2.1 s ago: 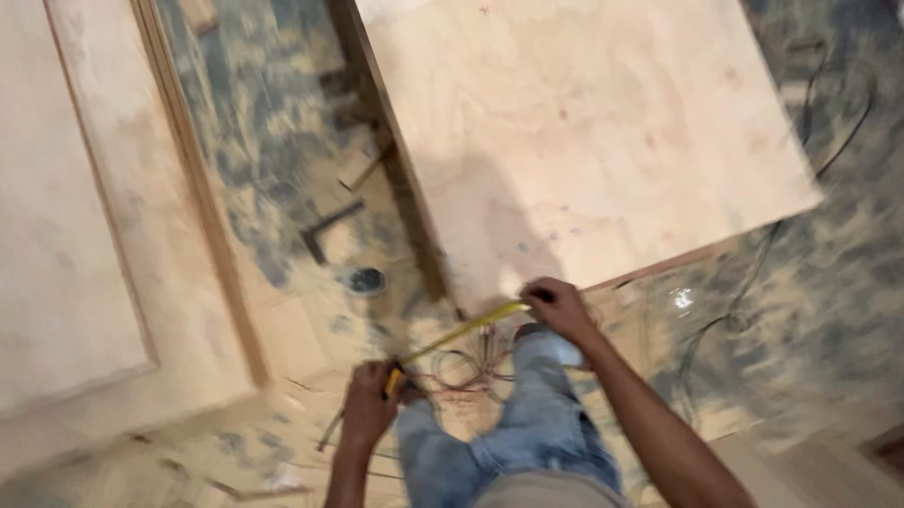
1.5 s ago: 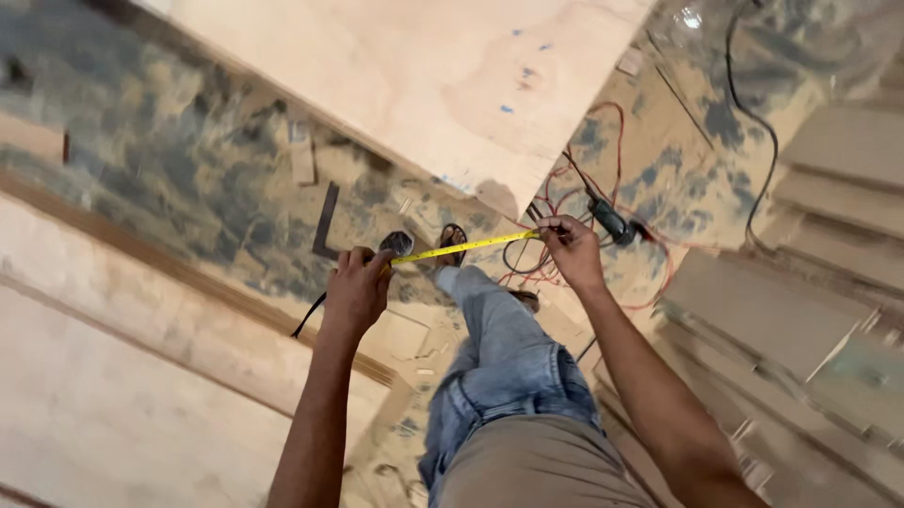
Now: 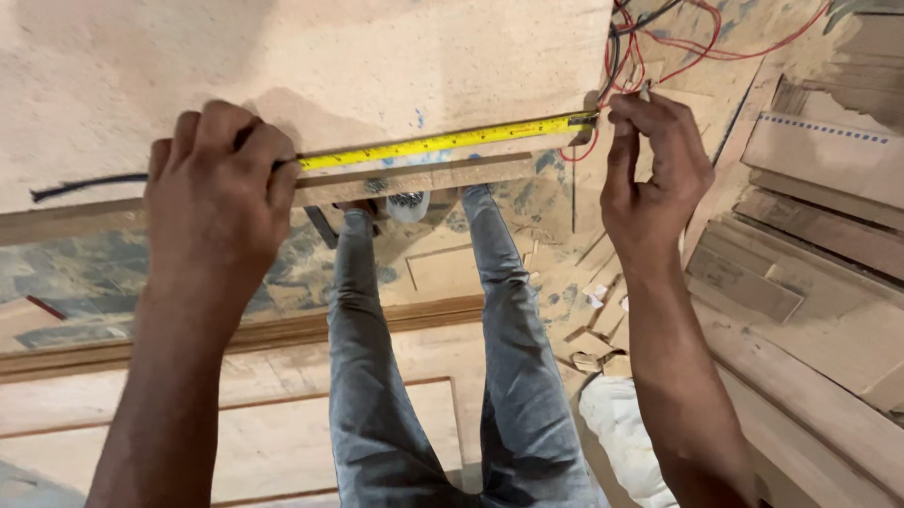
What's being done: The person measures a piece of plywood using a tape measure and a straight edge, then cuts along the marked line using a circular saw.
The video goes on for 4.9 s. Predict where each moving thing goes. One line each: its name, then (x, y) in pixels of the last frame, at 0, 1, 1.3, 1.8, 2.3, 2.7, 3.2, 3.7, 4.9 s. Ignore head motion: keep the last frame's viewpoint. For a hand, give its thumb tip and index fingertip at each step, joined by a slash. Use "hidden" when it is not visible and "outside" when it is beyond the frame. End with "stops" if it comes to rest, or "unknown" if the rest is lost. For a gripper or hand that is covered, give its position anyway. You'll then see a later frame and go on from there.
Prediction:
yellow and black tape measure: (280, 164) (298, 169) (305, 167) (304, 167) (297, 170) (295, 170) stops
left hand: (292, 170)/(278, 162) (311, 162)/(295, 157) (301, 167)/(288, 169) (306, 164)/(295, 163) (310, 169)/(298, 161) (305, 179)/(294, 154) (310, 181)/(295, 163) (310, 174)/(299, 151) (311, 176)/(299, 159)
right hand: (619, 120)/(617, 106) (598, 146)/(608, 135) (626, 121)/(626, 112) (596, 129)/(599, 117) (578, 153)/(583, 144) (584, 153)/(591, 146) (579, 154)/(589, 148) stops

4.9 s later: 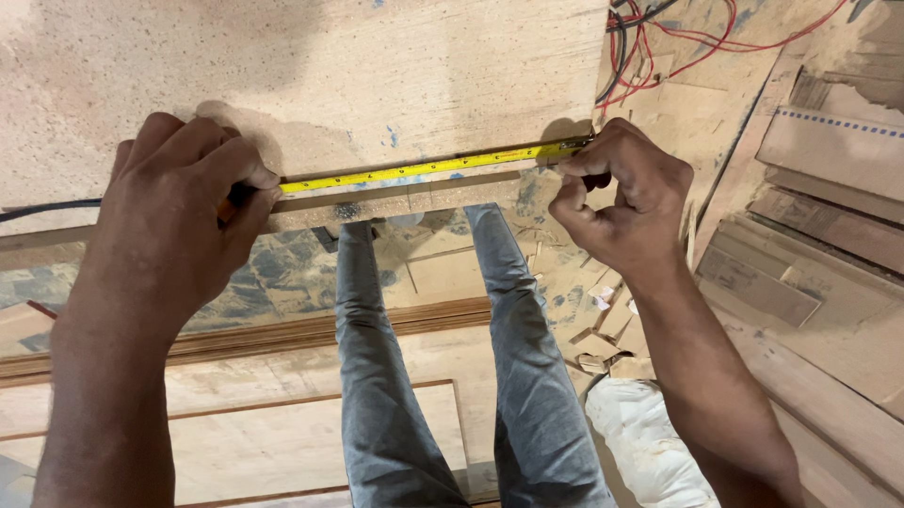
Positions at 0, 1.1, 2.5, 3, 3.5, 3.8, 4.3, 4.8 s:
left hand: (274, 195)/(260, 177) outside unknown
right hand: (571, 173)/(579, 166) outside unknown

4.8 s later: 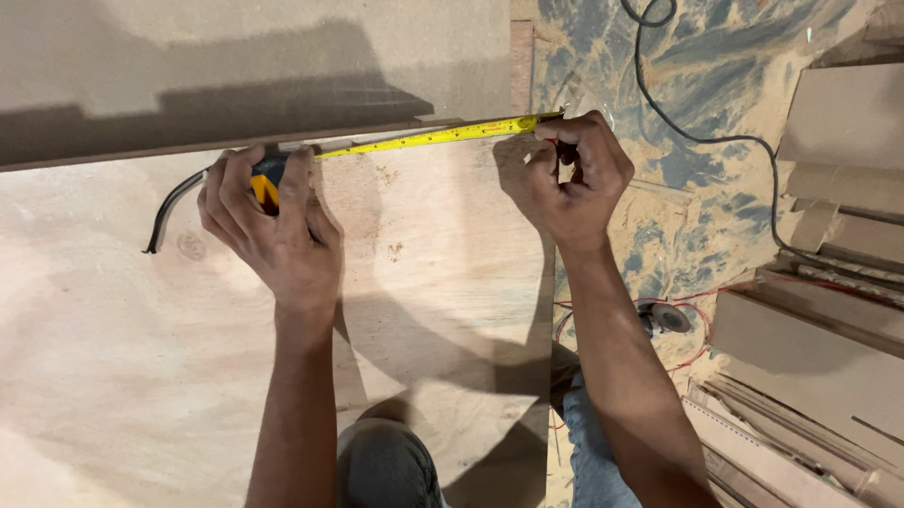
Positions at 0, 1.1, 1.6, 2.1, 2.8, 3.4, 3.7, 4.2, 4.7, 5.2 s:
short red pencil: (554, 143) hidden hidden hidden hidden (578, 136) hidden hidden hidden (591, 123)
left hand: (305, 175)/(308, 148) (304, 172)/(304, 147) (311, 171)/(306, 148) (313, 170)/(308, 149) (312, 171)/(307, 148) (308, 173)/(307, 148) (301, 176)/(306, 150) (293, 189)/(306, 156) (292, 190)/(305, 162) (299, 187)/(306, 160)
right hand: (553, 144)/(546, 129) (554, 141)/(548, 132) (554, 145)/(547, 134) (555, 145)/(548, 136) (556, 147)/(547, 139) (581, 142)/(580, 132) (595, 116)/(586, 107) (566, 128)/(564, 110) (573, 127)/(569, 108) (591, 135)/(586, 106)

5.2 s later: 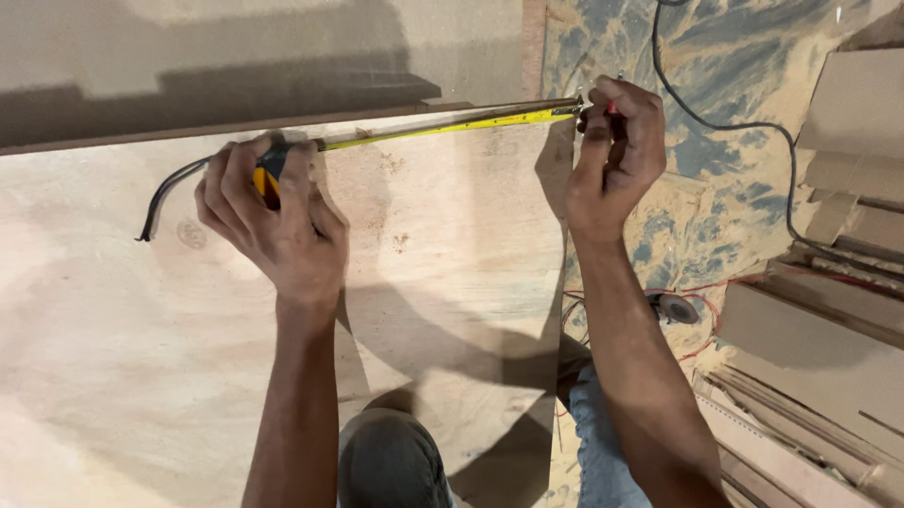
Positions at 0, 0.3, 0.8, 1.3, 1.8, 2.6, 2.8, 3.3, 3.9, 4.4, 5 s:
yellow and black tape measure: (271, 172) (291, 182) (295, 174) (309, 267) (266, 297) (267, 304) (278, 307) stops
short red pencil: (612, 109) hidden hidden hidden hidden hidden (450, 147) stops
left hand: (302, 174)/(309, 146) (312, 179)/(266, 152) (322, 162)/(266, 135) (326, 254)/(281, 249) (271, 279)/(225, 294) (273, 335)/(251, 375) (436, 301)/(418, 347) (686, 231)/(675, 205) unknown
right hand: (611, 121)/(606, 90) (521, 225)/(528, 178) (454, 221)/(467, 166) (449, 245)/(436, 199) (454, 269)/(420, 233) (436, 203)/(355, 204) (623, 41)/(534, 7) unknown

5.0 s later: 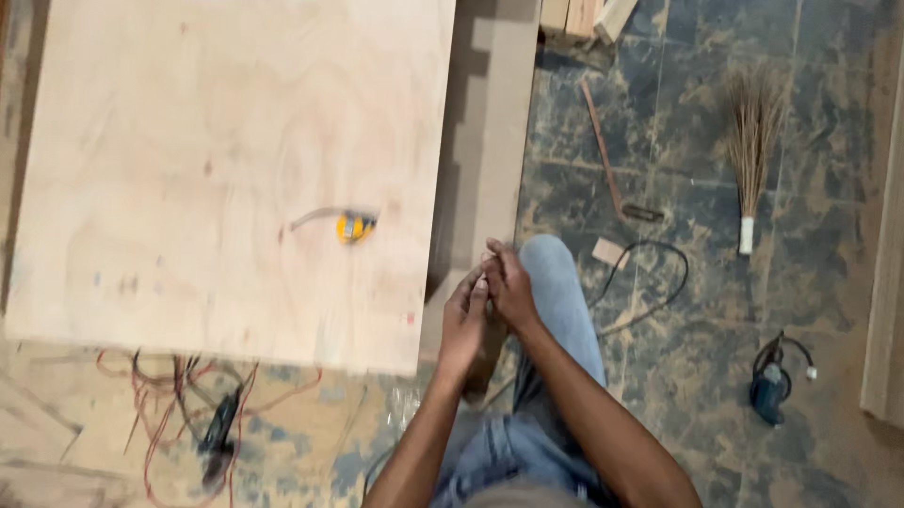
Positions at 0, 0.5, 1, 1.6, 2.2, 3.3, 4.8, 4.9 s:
long brown MDF strip (straight edge): hidden outside outside (411, 77) (316, 179) (127, 221) (161, 378) (160, 371)
left hand: (482, 285)/(487, 266) outside outside (362, 187)/(350, 174) outside outside outside outside
right hand: (487, 261)/(492, 240) outside outside (476, 159)/(475, 175) (378, 213)/(377, 253) (139, 312)/(154, 347) (8, 392)/(17, 421) (6, 388)/(13, 416)

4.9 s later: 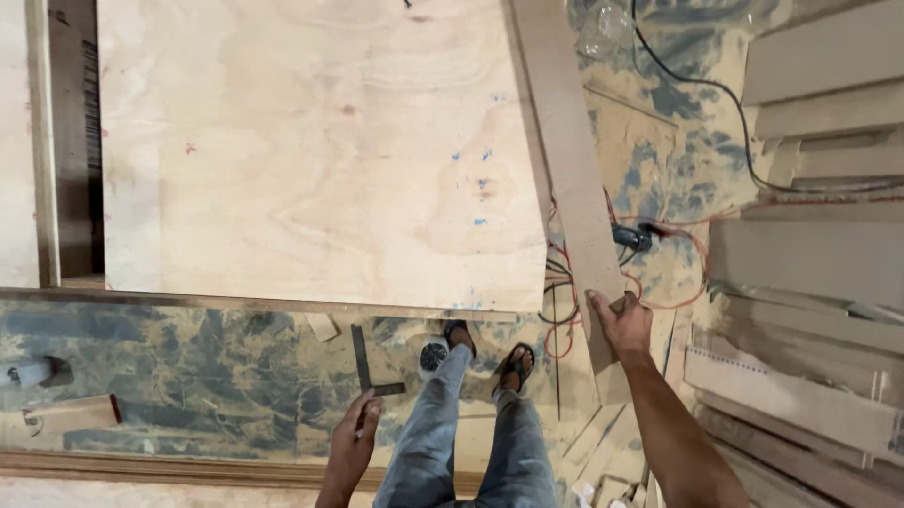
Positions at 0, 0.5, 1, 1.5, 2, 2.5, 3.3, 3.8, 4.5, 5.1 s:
long brown MDF strip (straight edge): (572, 176) (527, 169) (513, 188) (496, 239) (495, 255) (498, 267) (501, 197) (498, 257) stops
left hand: (373, 409)/(369, 394) (415, 363)/(415, 343) (486, 276)/(482, 262) (487, 256)/(485, 254) (488, 282)/(472, 282) (485, 292)/(474, 288) (485, 299)/(480, 286) stops
right hand: (592, 299)/(619, 302) (579, 333)/(594, 354) (511, 240)/(529, 228) (576, 304)/(575, 299) (526, 306)/(529, 300) (533, 316)/(534, 310) (520, 305)/(524, 303) (518, 314)/(531, 308) (519, 313)/(526, 302) (519, 313)/(525, 301)

